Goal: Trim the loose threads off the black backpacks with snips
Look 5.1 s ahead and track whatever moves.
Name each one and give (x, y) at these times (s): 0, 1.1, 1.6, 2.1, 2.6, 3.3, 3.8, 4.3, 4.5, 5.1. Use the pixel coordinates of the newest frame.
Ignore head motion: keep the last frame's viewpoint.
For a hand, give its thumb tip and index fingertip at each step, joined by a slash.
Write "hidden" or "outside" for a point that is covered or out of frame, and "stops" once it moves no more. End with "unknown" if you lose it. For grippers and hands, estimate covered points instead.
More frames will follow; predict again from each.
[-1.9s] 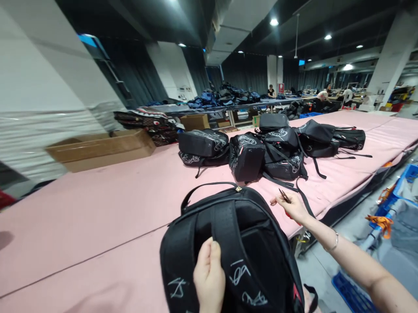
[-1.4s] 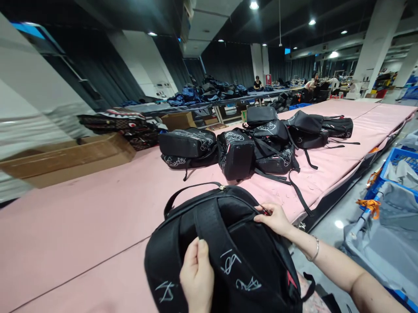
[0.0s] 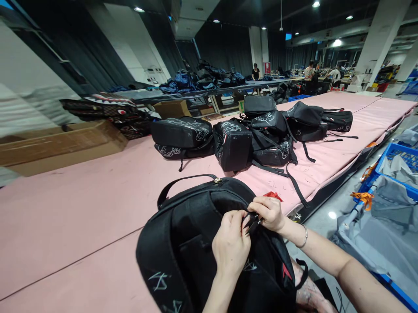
black backpack with white graffiti print: (212, 250) (210, 241) (212, 251) (212, 250) (213, 249) (215, 248) (217, 248) (219, 248) (219, 248) (242, 227)
thread snips with red ribbon: (255, 221) (260, 203) (272, 193) (261, 207) (260, 205) (265, 203) (262, 207) (266, 208) (259, 216) (289, 193)
left hand: (243, 222)/(246, 215) (246, 218)/(245, 213) (246, 214)/(244, 216) (247, 216)/(245, 216) (247, 217)/(246, 217) (244, 220)/(243, 218) (244, 220)/(245, 220) (245, 222)/(245, 221) (244, 222)/(245, 221) (180, 215)/(181, 230)
right hand: (253, 210)/(247, 210) (251, 203)/(252, 207) (263, 200)/(265, 194) (264, 209)/(260, 203) (262, 207)/(258, 201) (265, 205)/(262, 201) (262, 210)/(259, 205) (255, 218)/(253, 202) (253, 212)/(247, 215) (279, 190)/(277, 197)

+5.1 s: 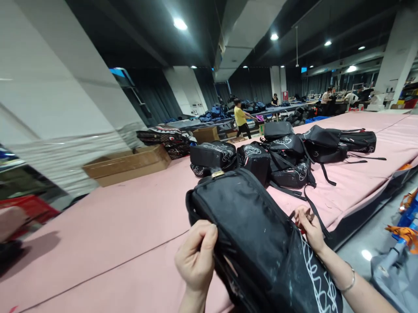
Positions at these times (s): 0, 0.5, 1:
black backpack with white graffiti print: (261, 248) (251, 242) (252, 237)
thread snips with red ribbon: (307, 217) (292, 220) (300, 231)
left hand: (213, 229)/(212, 243) (200, 220)/(207, 215) (211, 229)/(213, 233)
right hand: (297, 213)/(295, 221) (284, 220)/(282, 216) (291, 230)/(288, 226)

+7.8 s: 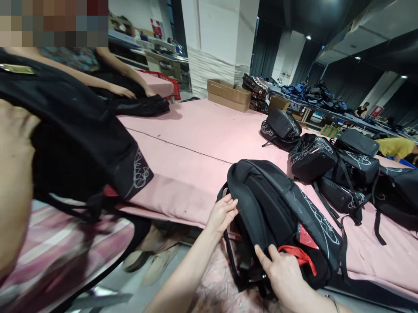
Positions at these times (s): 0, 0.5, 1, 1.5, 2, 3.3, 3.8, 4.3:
black backpack with white graffiti print: (282, 222) (283, 224) (281, 224) (295, 249) (287, 247) (281, 241) stops
thread snips with red ribbon: (266, 270) (273, 264) (275, 263) (382, 225) (341, 213) (342, 223) (360, 222) (319, 207)
left hand: (240, 202)/(240, 192) (241, 201)/(243, 196) (216, 201)/(212, 193) (246, 183)/(251, 174) (262, 174)/(261, 184) (268, 171)/(267, 177) stops
right hand: (275, 260)/(258, 245) (281, 255)/(264, 242) (285, 258)/(265, 240) (365, 222)/(360, 218) (334, 208)/(329, 204) (337, 204)/(339, 214) (344, 210)/(340, 209) (307, 201)/(300, 209)

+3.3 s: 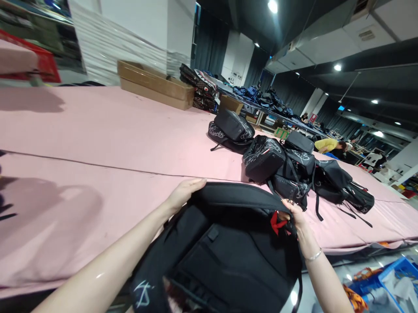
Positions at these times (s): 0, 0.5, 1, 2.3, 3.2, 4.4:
black backpack with white graffiti print: (229, 256) (225, 257) (225, 258) (245, 258) (249, 255) (251, 252)
thread snips with red ribbon: (287, 217) (299, 212) (267, 208) outside outside (219, 293)
left hand: (210, 181)/(210, 188) (210, 183)/(212, 187) (210, 183)/(210, 188) (162, 243)/(166, 247) (178, 296)/(181, 288) outside/(186, 293)
right hand: (282, 201)/(286, 210) (287, 205)/(284, 205) (255, 205)/(250, 214) outside outside (205, 308)/outside

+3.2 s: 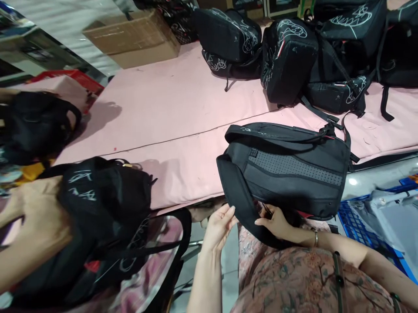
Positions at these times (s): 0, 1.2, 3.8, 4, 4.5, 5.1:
black backpack with white graffiti print: (287, 174) (288, 173) (291, 177) (291, 172) (314, 181) (319, 184)
thread snips with red ribbon: (266, 210) (268, 202) (316, 192) (321, 196) (349, 183) (365, 181)
left hand: (237, 207)/(240, 201) (246, 219)/(244, 204) unknown
right hand: (256, 220)/(264, 220) (260, 211)/(266, 213) (308, 196)/(307, 195) (313, 198)/(310, 200) (317, 185)/(307, 164) (345, 188)/(328, 167)

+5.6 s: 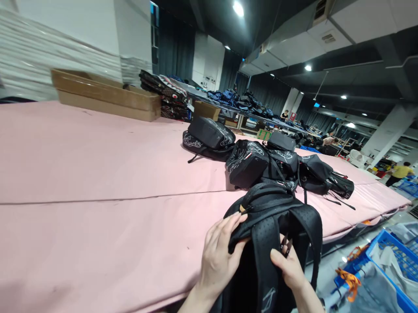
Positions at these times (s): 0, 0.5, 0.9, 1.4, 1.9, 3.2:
black backpack with white graffiti print: (269, 252) (274, 255) (275, 255) (276, 259) (274, 258) (270, 260)
thread snips with red ribbon: (286, 246) (286, 249) (289, 248) (309, 249) (300, 248) (284, 235)
left hand: (241, 238)/(240, 217) (254, 238)/(252, 216) (265, 231)/(260, 216) (256, 233)/(262, 224) (257, 229)/(261, 225) (262, 228)/(267, 221)
right hand: (271, 253)/(266, 238) (271, 253)/(265, 237) (277, 249)/(272, 232) (293, 256)/(283, 248) (293, 257)/(295, 240) (287, 238)/(292, 242)

